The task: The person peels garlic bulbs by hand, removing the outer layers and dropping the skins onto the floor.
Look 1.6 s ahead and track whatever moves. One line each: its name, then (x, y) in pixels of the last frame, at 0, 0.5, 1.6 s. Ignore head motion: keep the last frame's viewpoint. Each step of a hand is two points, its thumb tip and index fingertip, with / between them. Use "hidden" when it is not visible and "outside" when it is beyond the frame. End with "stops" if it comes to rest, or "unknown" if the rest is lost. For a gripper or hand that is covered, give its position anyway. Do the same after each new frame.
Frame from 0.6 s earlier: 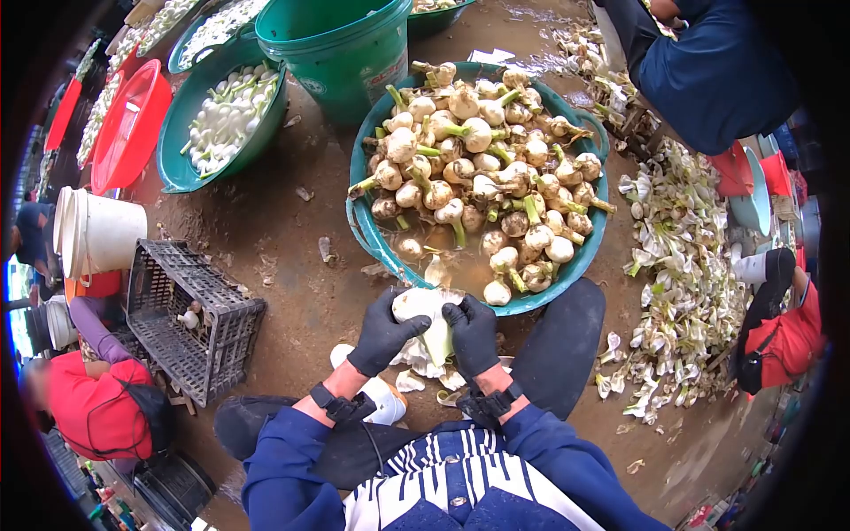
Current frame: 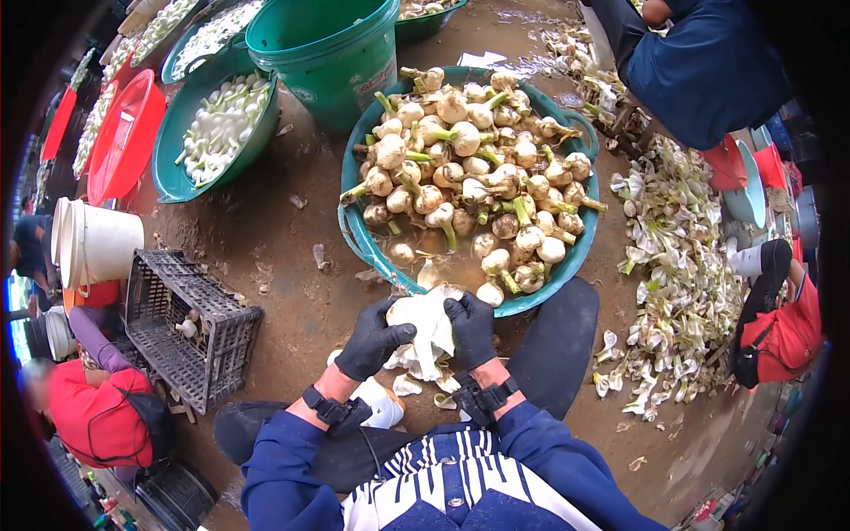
white garlic bulb with stalk: (418, 320) (425, 344) (416, 336)
left hand: (414, 329)/(419, 302) (417, 355)/(435, 328) (424, 354)/(416, 299)
right hand: (445, 302)/(448, 308) (474, 294)/(476, 298) (441, 331)/(441, 325)

